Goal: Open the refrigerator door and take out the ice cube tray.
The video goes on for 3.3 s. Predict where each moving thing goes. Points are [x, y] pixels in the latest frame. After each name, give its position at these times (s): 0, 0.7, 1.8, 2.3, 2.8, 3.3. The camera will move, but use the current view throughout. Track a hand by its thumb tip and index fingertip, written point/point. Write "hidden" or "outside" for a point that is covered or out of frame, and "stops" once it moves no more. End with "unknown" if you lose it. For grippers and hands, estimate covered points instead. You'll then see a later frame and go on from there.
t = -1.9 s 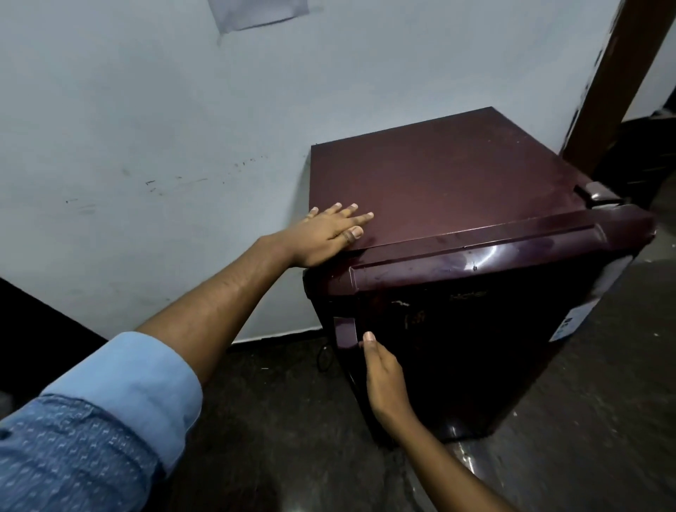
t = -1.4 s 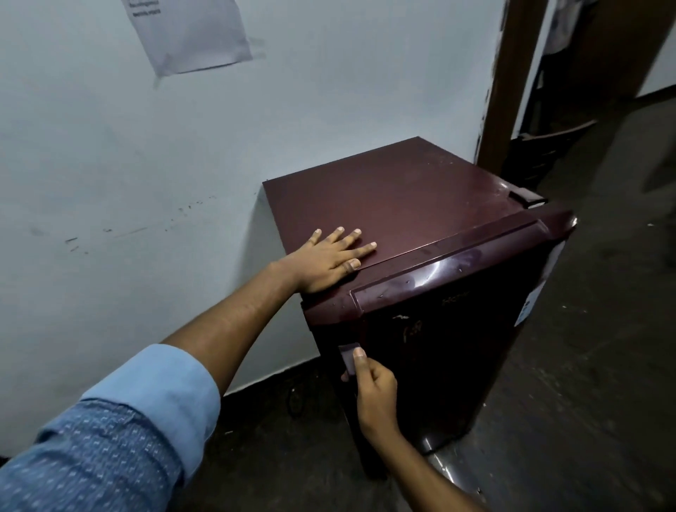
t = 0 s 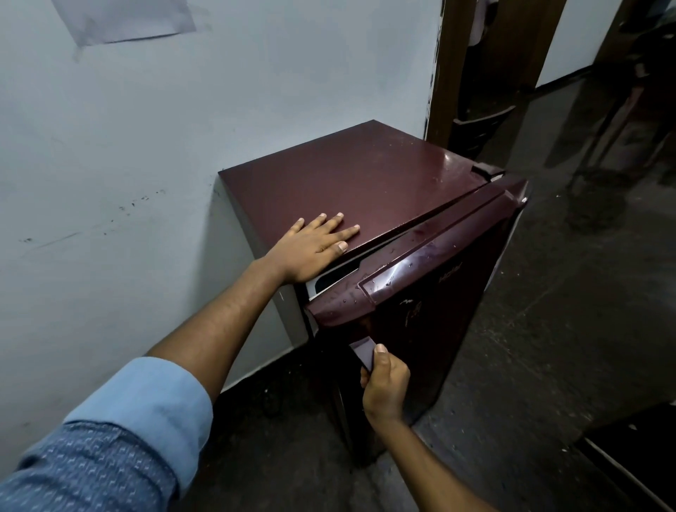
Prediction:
maroon refrigerator door: [417, 315] [446, 335] [533, 371] [567, 380] [576, 362] [581, 350]
left hand: [342, 242]/[354, 225] [417, 273]/[431, 250] [661, 340]/outside outside outside outside
right hand: [380, 344]/[366, 373] [472, 402]/[465, 433] [642, 420]/outside outside outside outside

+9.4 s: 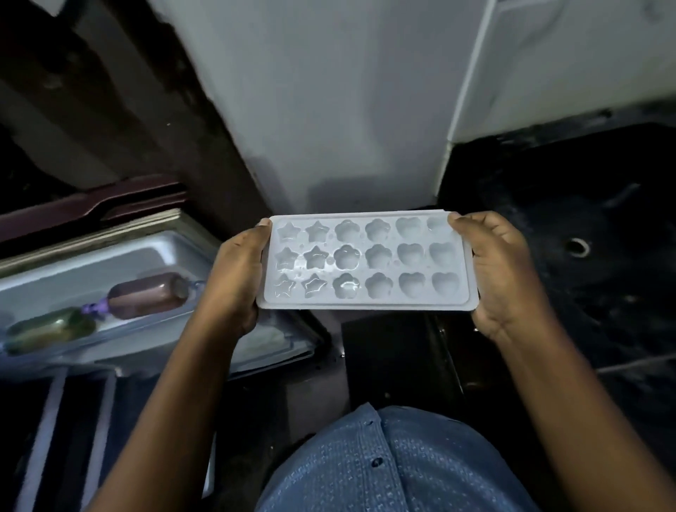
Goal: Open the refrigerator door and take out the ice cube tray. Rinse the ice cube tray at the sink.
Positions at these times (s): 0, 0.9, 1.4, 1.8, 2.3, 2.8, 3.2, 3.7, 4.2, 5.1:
white ice cube tray: [367, 260] [599, 205] [652, 198] outside outside outside outside outside outside outside
left hand: [270, 224]/[295, 235] [551, 132]/[554, 155] [633, 120]/[621, 146] [673, 128]/[643, 155] [666, 136]/outside outside [671, 100]/outside outside outside outside
right hand: [451, 216]/[460, 227] outside outside outside outside outside outside outside outside outside

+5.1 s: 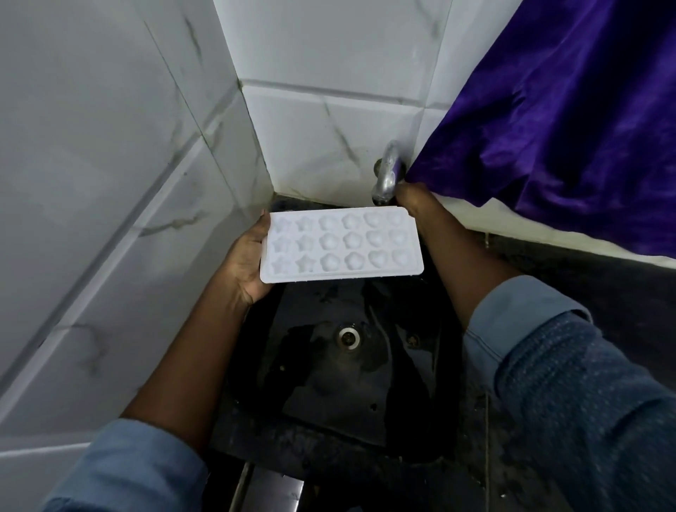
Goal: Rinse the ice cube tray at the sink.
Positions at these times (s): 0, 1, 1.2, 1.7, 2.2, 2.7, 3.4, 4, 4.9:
white ice cube tray: [341, 244] [335, 248] [343, 250] [377, 249] [405, 246] [430, 247] [393, 225] [337, 227] [353, 242]
left hand: [273, 211]/[304, 222] [268, 219]/[301, 229] [276, 219]/[307, 229] [310, 212]/[343, 229] [340, 211]/[371, 229] [362, 212]/[391, 229] [327, 193]/[359, 209] [278, 204]/[305, 210] [285, 216]/[318, 226]
right hand: [388, 193]/[390, 192] [391, 189]/[390, 194] [419, 211]/[411, 224] [455, 245]/[447, 249] [472, 250]/[466, 247] [498, 248]/[492, 243] [460, 223]/[452, 221] [406, 224]/[396, 220] [434, 242]/[426, 234]

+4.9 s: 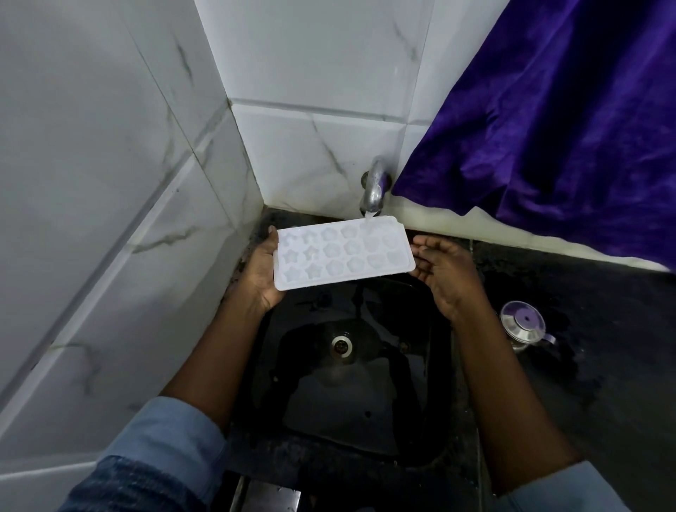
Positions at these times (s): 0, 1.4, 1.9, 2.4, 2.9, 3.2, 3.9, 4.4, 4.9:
white ice cube tray: [343, 252] [336, 247] [314, 273] [329, 330] [337, 357] [345, 363] [344, 370] [341, 365] [333, 364]
left hand: [276, 229]/[308, 238] [269, 224]/[304, 233] [241, 251]/[276, 256] [256, 299]/[286, 301] [262, 320]/[303, 327] [265, 332]/[307, 332] [265, 341]/[303, 340] [262, 334]/[302, 335] [249, 338]/[288, 332]
right hand: [420, 251]/[413, 243] [386, 213]/[382, 221] [375, 196]/[364, 213] [409, 303]/[400, 293] [387, 342]/[390, 327] [396, 340]/[402, 338] [394, 348]/[395, 343] [391, 345]/[395, 339] [382, 348]/[388, 340]

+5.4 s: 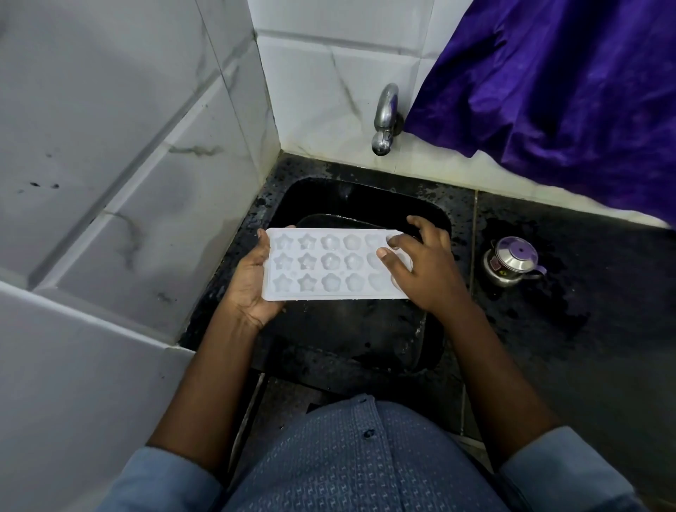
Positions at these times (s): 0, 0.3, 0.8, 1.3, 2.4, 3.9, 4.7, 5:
white ice cube tray: [338, 263] [339, 264] [341, 267] [344, 271] [343, 275] [344, 279] stops
left hand: [267, 231]/[299, 232] [268, 230]/[303, 231] [268, 233]/[307, 235] [271, 236]/[305, 240] [271, 241]/[304, 243] [268, 242]/[310, 248] [271, 244]/[315, 252] [272, 245]/[315, 252]
right hand: [384, 251]/[388, 247] [380, 251]/[391, 250] [367, 259]/[374, 252] [367, 260]/[373, 258] [366, 263]/[374, 262] [346, 274]/[352, 261] [323, 274]/[333, 259] [324, 275]/[334, 261]

